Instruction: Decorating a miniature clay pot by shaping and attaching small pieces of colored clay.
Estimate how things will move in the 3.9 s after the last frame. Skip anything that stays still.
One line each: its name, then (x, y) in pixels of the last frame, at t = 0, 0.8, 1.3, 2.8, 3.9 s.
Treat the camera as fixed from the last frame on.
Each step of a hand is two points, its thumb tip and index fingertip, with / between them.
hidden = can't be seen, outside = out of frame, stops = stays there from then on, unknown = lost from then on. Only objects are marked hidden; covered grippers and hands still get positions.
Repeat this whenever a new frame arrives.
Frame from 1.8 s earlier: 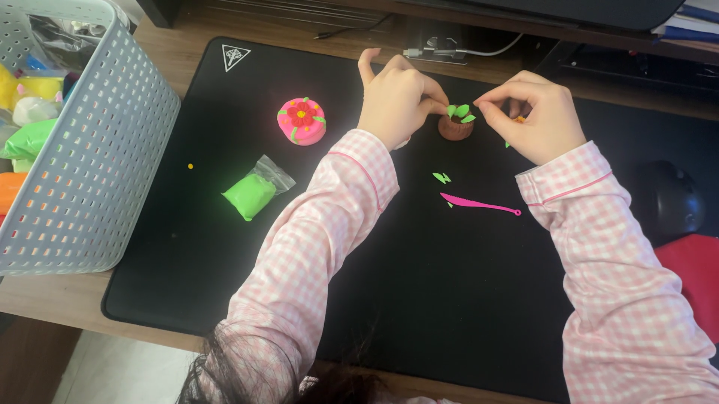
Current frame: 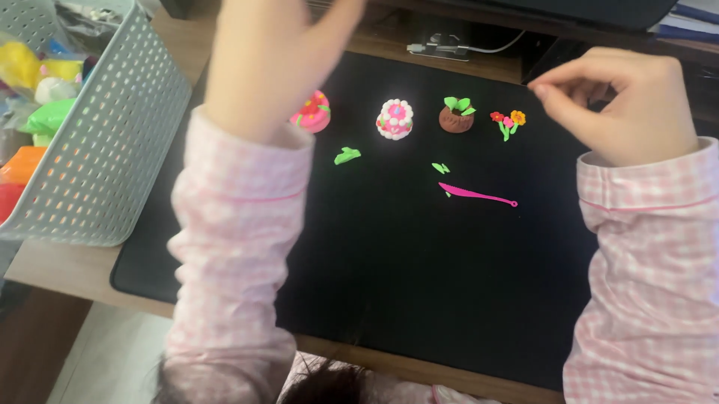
strip of green clay: (347, 156) (386, 155) (427, 161) (356, 157) (347, 155)
small green clay leaf: hidden hidden hidden (453, 154) (430, 161)
left hand: outside/(316, 4) (387, 166)/(388, 143) (441, 162)/(433, 160) (357, 166)/(361, 155) (428, 169)/(434, 154)
right hand: (535, 90)/(532, 90) (429, 169)/(422, 148) (437, 168)/(437, 158) (444, 164)/(456, 148) (438, 155)/(439, 147)

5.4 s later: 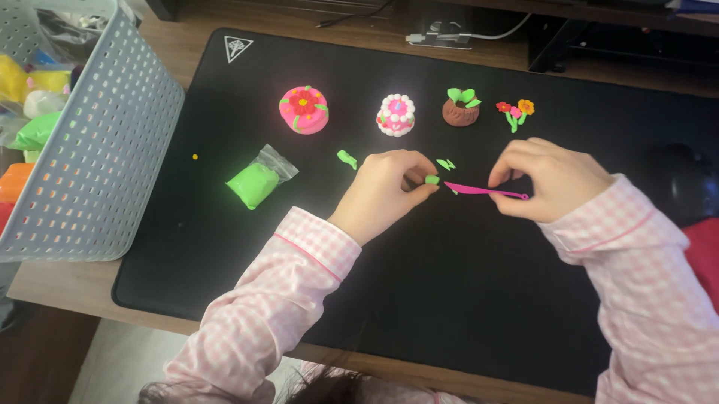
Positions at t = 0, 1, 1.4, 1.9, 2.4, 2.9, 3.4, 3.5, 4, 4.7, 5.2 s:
pink plastic sculpting knife: (484, 191) (486, 157) (464, 178) (458, 192) (458, 202) (464, 189) (483, 178) (483, 179) (483, 185) stops
small green clay leaf: (431, 180) (424, 183) (422, 184) (423, 185) (421, 184) (416, 181) (416, 174) (415, 171) (428, 172) (438, 176) (438, 175)
left hand: (433, 187)/(432, 183) (433, 178)/(429, 166) (427, 199)/(417, 180) (427, 199)/(417, 183) (427, 197)/(416, 183) (420, 194)/(414, 180) (421, 184)/(420, 170) (422, 181)/(421, 167) (433, 182)/(436, 165) (440, 174)/(431, 158) (440, 168)/(436, 160)
right hand: (496, 199)/(499, 191) (497, 161)/(485, 157) (459, 173)/(460, 171) (451, 187)/(450, 189) (447, 193)/(449, 197) (456, 181)/(455, 185) (480, 172)/(473, 173) (479, 172)/(473, 174) (451, 172)/(448, 167) (434, 184)/(438, 169) (442, 177)/(445, 169)

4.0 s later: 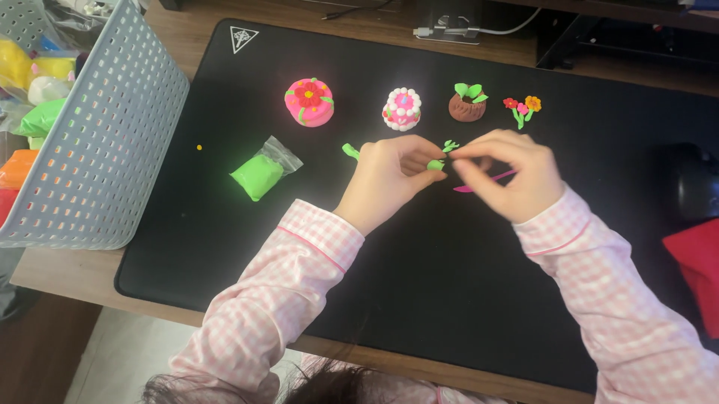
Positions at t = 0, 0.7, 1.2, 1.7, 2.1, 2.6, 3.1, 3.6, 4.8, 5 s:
left hand: (439, 174)/(443, 158) (448, 166)/(439, 150) (449, 160)/(443, 153) (450, 160)/(445, 155) (444, 148)/(446, 150) (451, 175)/(449, 159) (450, 182)/(447, 153) (446, 175)/(447, 157) stops
right hand: (458, 165)/(456, 159) (441, 177)/(446, 161) (449, 170)/(452, 162) (443, 173)/(448, 158) (444, 169)/(449, 161) (445, 174)/(449, 170) stops

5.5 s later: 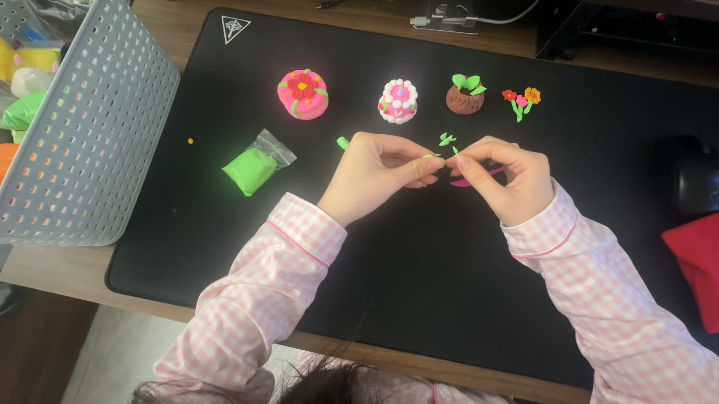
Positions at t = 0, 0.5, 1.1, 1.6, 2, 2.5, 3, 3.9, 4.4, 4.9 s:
small green clay leaf: (433, 156) (441, 163) (440, 163) (443, 166) (447, 161) (444, 174) (441, 166) (463, 93) (468, 80) (470, 88)
left hand: (441, 164)/(440, 162) (441, 157)/(448, 153) (442, 169)/(445, 168) (444, 165)/(443, 166) (451, 169)/(449, 164) (447, 185)/(445, 180) (449, 179)/(447, 176) (469, 106)/(466, 92) (459, 80)/(460, 80) (454, 76)/(460, 85)
right hand: (454, 159)/(450, 169) (445, 171)/(446, 170) (449, 173)/(448, 178) (449, 175)/(450, 182) (449, 171)/(452, 175) (446, 171)/(450, 171) (446, 171)/(448, 163) (513, 121)/(509, 112) (530, 119)/(525, 112) (532, 121)/(523, 114)

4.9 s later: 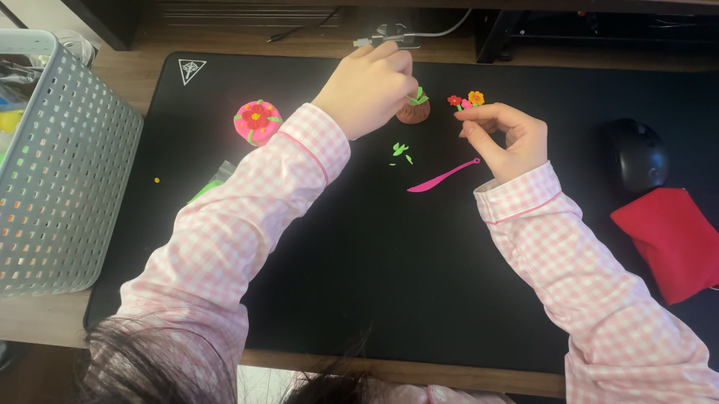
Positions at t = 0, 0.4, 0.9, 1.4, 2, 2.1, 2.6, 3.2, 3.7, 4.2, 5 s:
left hand: (397, 89)/(403, 96) (404, 96)/(402, 107) (408, 106)/(405, 104) (407, 97)/(406, 104) (409, 98)/(410, 97) (408, 97)/(409, 98) (408, 89)/(407, 83) (409, 100)/(401, 97) (377, 70)/(378, 52) (349, 95)/(356, 93) (397, 128)/(404, 100)
right hand: (467, 123)/(458, 117) (466, 125)/(457, 120) (464, 125)/(455, 122) (464, 125)/(455, 122) (464, 125)/(454, 122) (464, 125)/(454, 122) (467, 112)/(458, 107) (423, 115)/(416, 91) (490, 57)/(479, 45) (480, 101)/(480, 85) (434, 114)/(425, 103)

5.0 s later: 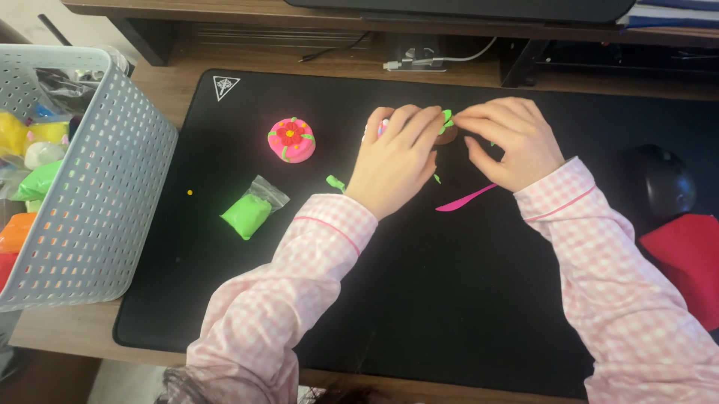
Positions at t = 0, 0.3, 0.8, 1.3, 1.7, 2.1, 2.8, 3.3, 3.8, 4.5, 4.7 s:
left hand: (428, 150)/(438, 124) (437, 147)/(442, 123) (441, 144)/(439, 126) (444, 143)/(439, 128) (431, 130)/(430, 116) (424, 150)/(432, 90) (421, 151)/(422, 101) (440, 135)/(418, 110) (442, 138)/(412, 127) (437, 148)/(409, 124) (435, 147)/(412, 127)
right hand: (466, 138)/(458, 127) (467, 138)/(459, 130) (472, 137)/(461, 128) (469, 141)/(457, 135) (496, 115)/(484, 112) (448, 149)/(455, 109) (450, 148)/(452, 99) (450, 113)/(444, 101) (526, 108)/(526, 111) (478, 130)/(477, 117) (455, 140)/(456, 128)

